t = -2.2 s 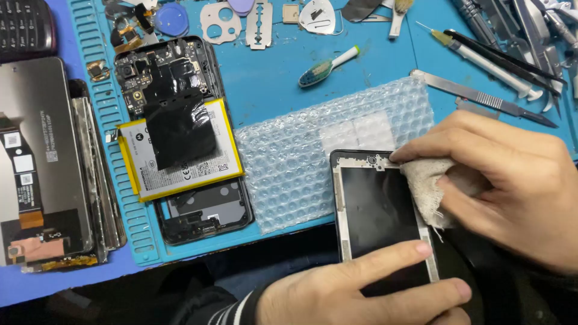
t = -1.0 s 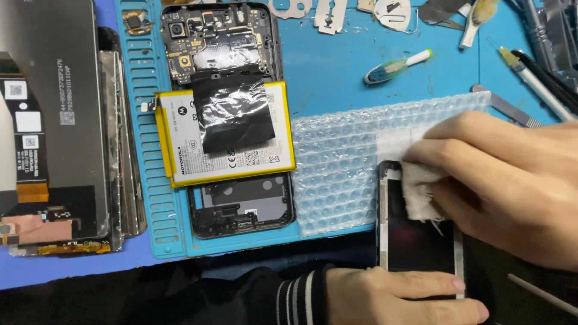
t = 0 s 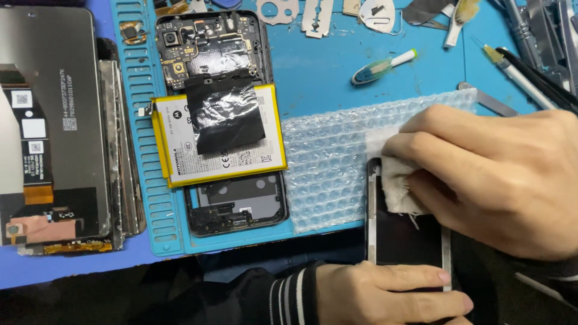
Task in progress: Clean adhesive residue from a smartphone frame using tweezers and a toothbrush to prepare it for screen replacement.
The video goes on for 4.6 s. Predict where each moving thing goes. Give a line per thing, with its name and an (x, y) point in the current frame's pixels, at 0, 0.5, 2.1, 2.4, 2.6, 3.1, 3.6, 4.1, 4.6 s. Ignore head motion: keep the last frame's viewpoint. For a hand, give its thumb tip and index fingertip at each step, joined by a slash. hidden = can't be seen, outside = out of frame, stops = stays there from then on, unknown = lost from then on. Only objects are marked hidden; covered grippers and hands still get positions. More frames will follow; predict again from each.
smartphone frame with black centre: (409, 241) (405, 243) (403, 244) (404, 241) (405, 244) (404, 249) (401, 252) (399, 250) (397, 248)
white cleaning cloth: (400, 187) (390, 192) (507, 169) (496, 188) (465, 192) (448, 195) (448, 197) (440, 195) (436, 194)
left hand: (451, 317)/(457, 316) (444, 319)/(465, 322) outside (455, 324)/(475, 322) (448, 318)/(473, 321) (445, 316)/(464, 320) (429, 310)/(450, 317) (444, 311)/(456, 315) (442, 310)/(456, 313)
right hand: (422, 164)/(389, 142) (400, 165)/(393, 150) (523, 166)/(481, 140) (523, 185)/(488, 157) (491, 183)/(459, 162) (464, 179)/(438, 157) (461, 178)/(434, 160) (460, 178)/(430, 160) (452, 176)/(425, 157)

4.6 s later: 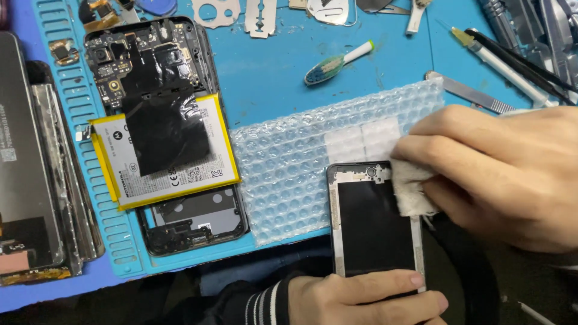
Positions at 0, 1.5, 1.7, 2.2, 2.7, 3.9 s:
smartphone frame with black centre: (376, 246) (376, 245) (373, 245) (385, 252) (395, 265) (396, 267)
white cleaning cloth: (412, 188) (401, 190) (455, 185) (428, 188) (421, 189) (516, 197)
left hand: (421, 310)/(435, 314) (430, 310)/(437, 314) (424, 306)/(438, 314) outside outside outside
right hand: (429, 167)/(398, 149) (422, 171)/(404, 151) (479, 174)/(452, 151) (462, 177)/(440, 156) (424, 194)/(437, 184) (525, 207)/(514, 187)

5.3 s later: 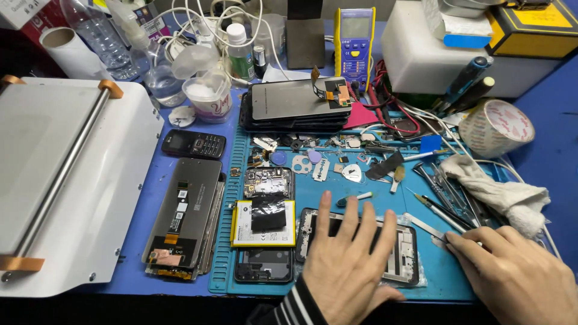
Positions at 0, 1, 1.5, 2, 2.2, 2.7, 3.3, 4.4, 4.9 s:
smartphone frame with black centre: (359, 246) (362, 248) (346, 255) (343, 252) (338, 252) (358, 272) stops
metal scalpel: (438, 234) (527, 248) (458, 245) (426, 254) (410, 254) (439, 294) (421, 291) (392, 284) (402, 283)
left hand: (409, 299)/(392, 211) (392, 288)/(382, 234) (370, 274)/(370, 251) (372, 267)/(370, 250) (369, 253)/(365, 245) (386, 285)/(376, 269) (377, 281)/(373, 274) (373, 277)/(370, 280) (379, 288)/(372, 278)
right hand: (462, 253)/(457, 238) (474, 245)/(499, 223) (419, 240)/(434, 230) (410, 255)/(402, 236) (413, 267)/(401, 242) (463, 320)/(442, 285) (443, 317)/(425, 292) (413, 311)/(391, 289) (420, 307)/(402, 287)

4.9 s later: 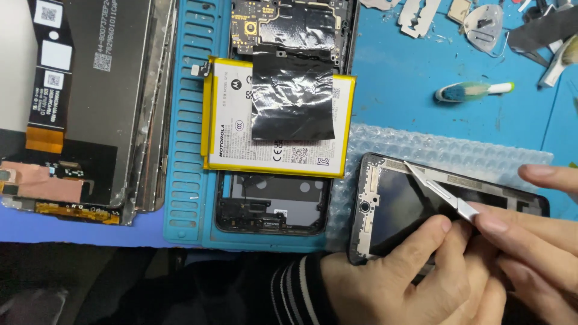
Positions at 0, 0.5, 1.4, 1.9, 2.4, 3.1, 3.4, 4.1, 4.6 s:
smartphone frame with black centre: (447, 224) (451, 225) (454, 226) (452, 227) (456, 229) stops
metal scalpel: (470, 213) (486, 217) (498, 212) (493, 204) (520, 204) (492, 192) (482, 191) (486, 191) (489, 191)
right hand: (502, 261)/(493, 237) (523, 260)/(494, 233) (570, 253)/(514, 219) (566, 236)/(510, 207) (551, 213)/(545, 165) (560, 221)/(508, 197) (550, 229)/(494, 195) (552, 224)/(497, 189) (553, 221)/(503, 190)

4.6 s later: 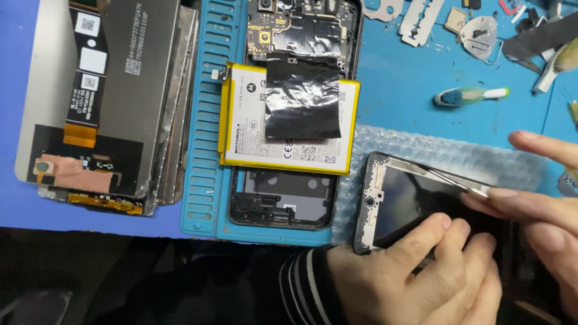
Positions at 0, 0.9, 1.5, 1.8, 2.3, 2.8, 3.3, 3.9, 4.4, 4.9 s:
metal scalpel: (480, 192) (445, 192) (454, 192) (442, 196) (441, 195) (439, 195) (441, 196) (470, 200) (469, 194) (467, 191)
right hand: (540, 219)/(494, 192) (493, 238)/(457, 206) (480, 240)/(486, 209) (464, 255)/(461, 222) (462, 252)/(456, 220) (460, 251)/(452, 219) (461, 259)/(453, 221) (487, 239)/(486, 214) (503, 274)/(484, 217) (510, 234)/(486, 209)

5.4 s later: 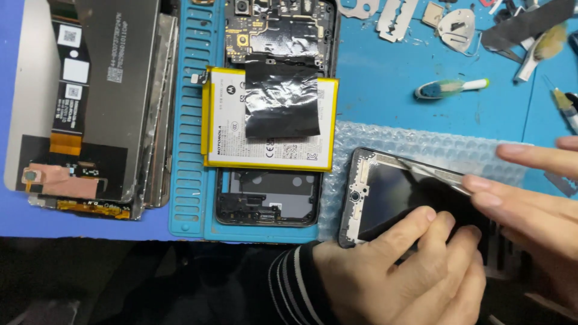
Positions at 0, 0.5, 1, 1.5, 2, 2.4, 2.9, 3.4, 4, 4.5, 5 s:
smartphone frame with black centre: (433, 218) (435, 217) (431, 219) (427, 221) (428, 223) (428, 221) (427, 221) (429, 221) (443, 219) (457, 221) (466, 225)
metal scalpel: (461, 187) (490, 196) (424, 171) (424, 188) (423, 183) (424, 181) (415, 191) (409, 195) (455, 201) (464, 206) (457, 209)
left hand: (469, 260)/(478, 250) (467, 255)/(477, 249) (468, 260)/(476, 248) (463, 264)/(476, 250) (459, 264)/(475, 252) (458, 261)/(471, 252) (463, 265)/(475, 252) (463, 270)/(477, 262) (478, 262)/(484, 245) (494, 266)/(496, 254) (501, 266)/(501, 255)
right hand: (497, 243)/(482, 206) (526, 226)/(498, 205) (466, 218)/(446, 195) (460, 249)/(440, 213) (460, 227)/(438, 202) (460, 228)/(439, 202) (452, 248)/(429, 212) (438, 259)/(417, 224) (478, 243)/(463, 217) (499, 268)/(474, 227) (499, 283)/(468, 233)

